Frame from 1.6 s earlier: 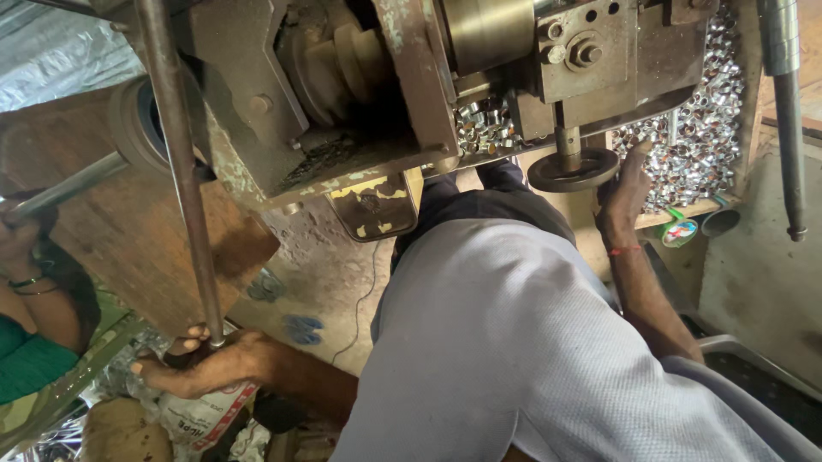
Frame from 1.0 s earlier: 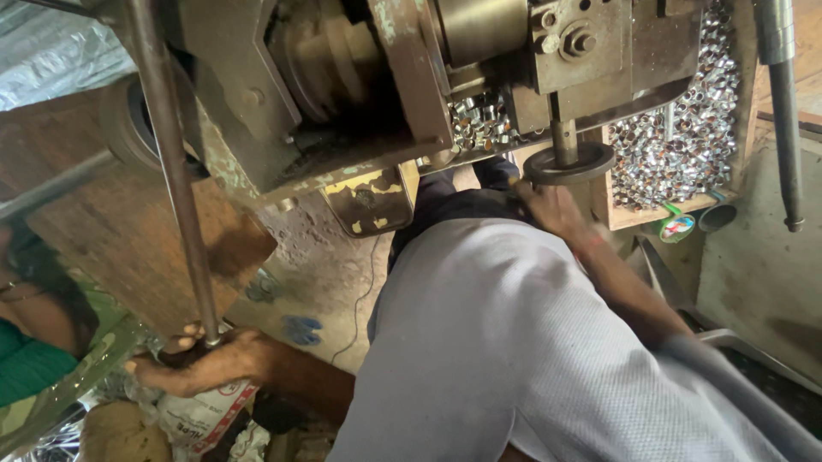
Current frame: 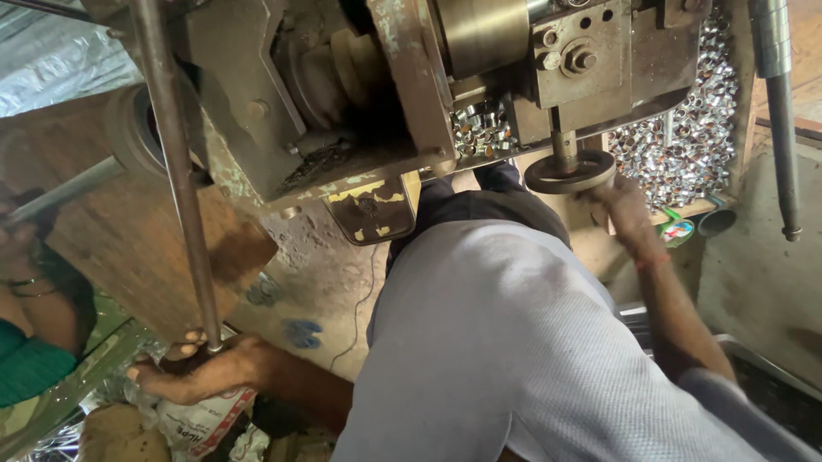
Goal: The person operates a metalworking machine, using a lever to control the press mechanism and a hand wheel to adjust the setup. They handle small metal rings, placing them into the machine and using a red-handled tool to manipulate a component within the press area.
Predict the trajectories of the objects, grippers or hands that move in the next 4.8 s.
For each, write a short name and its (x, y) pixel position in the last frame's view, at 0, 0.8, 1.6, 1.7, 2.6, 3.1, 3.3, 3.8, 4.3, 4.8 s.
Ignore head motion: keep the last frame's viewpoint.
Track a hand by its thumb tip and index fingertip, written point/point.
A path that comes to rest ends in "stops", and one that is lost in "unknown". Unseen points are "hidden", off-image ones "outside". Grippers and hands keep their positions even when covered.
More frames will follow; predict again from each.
left hand: (131, 377)/(141, 352) (135, 374)/(148, 348) (134, 375)/(142, 351) (135, 373)/(142, 351) (129, 375)/(136, 354) (132, 376)/(138, 354) (131, 378)/(140, 352) (134, 373)/(145, 351) (150, 383)/(154, 355) (127, 375)/(141, 354)
right hand: (582, 188)/(573, 191) (643, 145)/(592, 158) (583, 171)/(580, 170) (593, 192)/(578, 196) (548, 179)/(541, 171) (634, 142)/(586, 155) (643, 144)/(590, 161) (547, 187)/(542, 180) (544, 190)/(536, 174) (586, 189)/(577, 183)

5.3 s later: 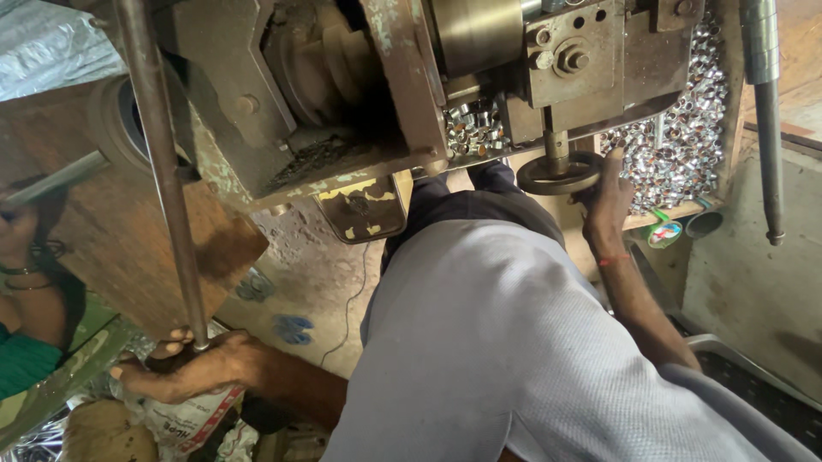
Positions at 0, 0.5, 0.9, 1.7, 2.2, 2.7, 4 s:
left hand: (114, 377)/(135, 352) (117, 375)/(130, 348) (231, 339)/(122, 367) (118, 382)/(126, 359) (114, 376)/(123, 351) (119, 375)/(127, 353) (141, 373)/(162, 352)
right hand: (617, 156)/(577, 162) (637, 150)/(585, 168) (526, 191)/(535, 187) (528, 188)/(525, 183) (538, 195)/(528, 199) (635, 144)/(588, 165) (557, 176)/(548, 169)

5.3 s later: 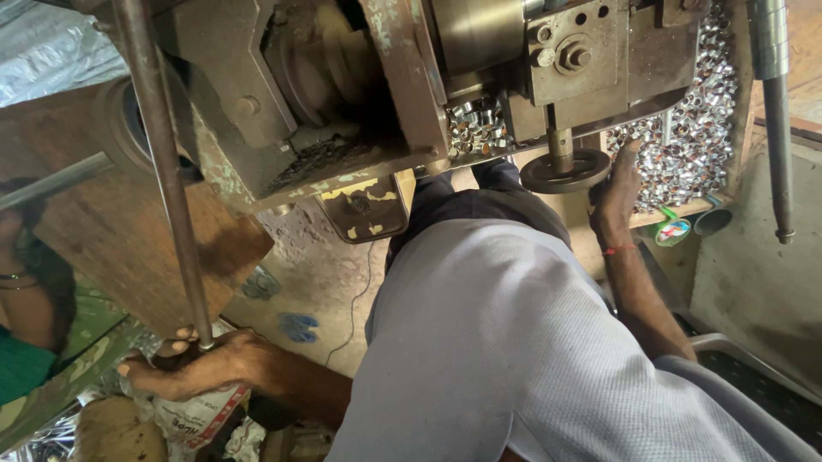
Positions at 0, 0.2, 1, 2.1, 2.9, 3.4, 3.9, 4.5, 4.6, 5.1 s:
left hand: (125, 374)/(135, 349) (124, 376)/(132, 351) (142, 377)/(142, 349) (123, 380)/(135, 354) (125, 371)/(136, 345) (148, 379)/(163, 355) (124, 377)/(131, 359) (127, 372)/(137, 349) stops
right hand: (639, 145)/(594, 170) (637, 141)/(588, 163) (543, 179)/(534, 171) (633, 147)/(588, 168) (539, 177)/(543, 178) (554, 181)/(549, 163) (582, 180)/(575, 170) (634, 147)/(584, 157) (636, 147)/(587, 160) (541, 187)/(543, 182)

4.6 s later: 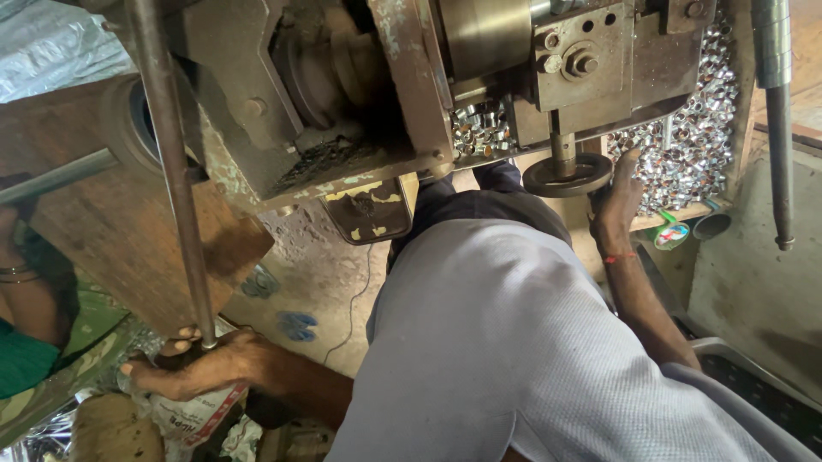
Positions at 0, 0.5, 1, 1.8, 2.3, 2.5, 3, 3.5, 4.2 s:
left hand: (127, 373)/(143, 351) (130, 375)/(138, 347) (128, 370)/(142, 351) (118, 375)/(137, 352) (127, 379)/(144, 353) (128, 377)/(142, 355) (127, 379)/(142, 357) (223, 342)/(155, 370) (123, 381)/(144, 353)
right hand: (637, 153)/(588, 165) (542, 191)/(544, 186) (536, 207)/(528, 206) (540, 190)/(539, 181) (641, 152)/(587, 164) (641, 151)/(590, 164) (524, 194)/(527, 184) (540, 186)/(531, 178) (540, 186)/(544, 178)

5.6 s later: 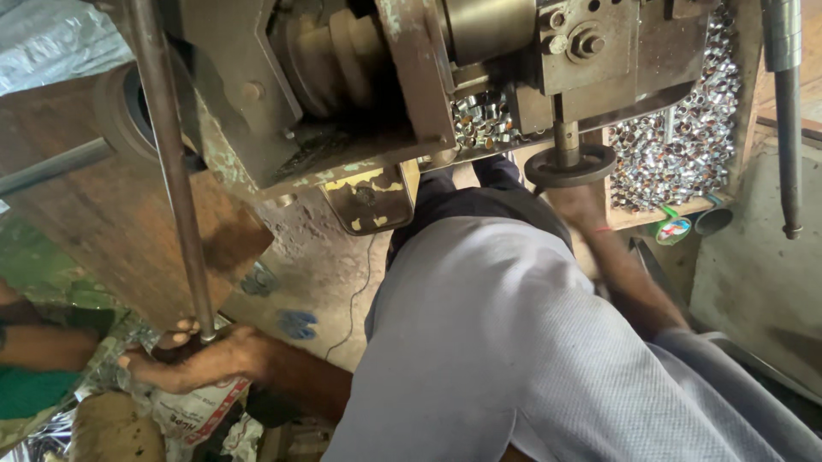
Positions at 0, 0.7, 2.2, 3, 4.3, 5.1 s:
left hand: (124, 362)/(134, 337) (231, 335)/(140, 363) (127, 365)/(144, 341) (149, 374)/(154, 346) (117, 364)/(138, 338) (113, 362)/(138, 347)
right hand: (555, 172)/(549, 165) (532, 175)/(536, 176) (634, 146)/(588, 152) (554, 174)/(549, 168) (640, 138)/(589, 156) (556, 174)/(554, 168)

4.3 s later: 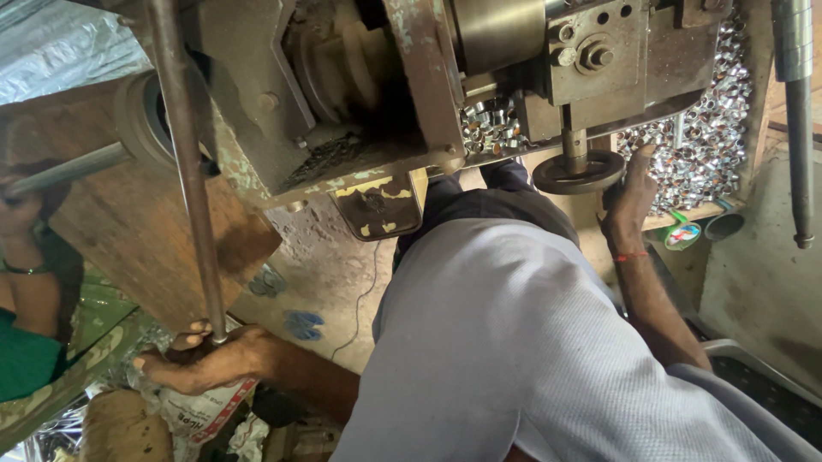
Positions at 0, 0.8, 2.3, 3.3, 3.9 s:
left hand: (136, 367)/(155, 342) (132, 365)/(155, 350) (138, 369)/(151, 339) (138, 370)/(150, 342) (153, 363)/(176, 351)
right hand: (654, 148)/(602, 165) (567, 182)/(565, 176) (644, 153)/(604, 175) (541, 181)/(539, 174) (573, 179)/(556, 174)

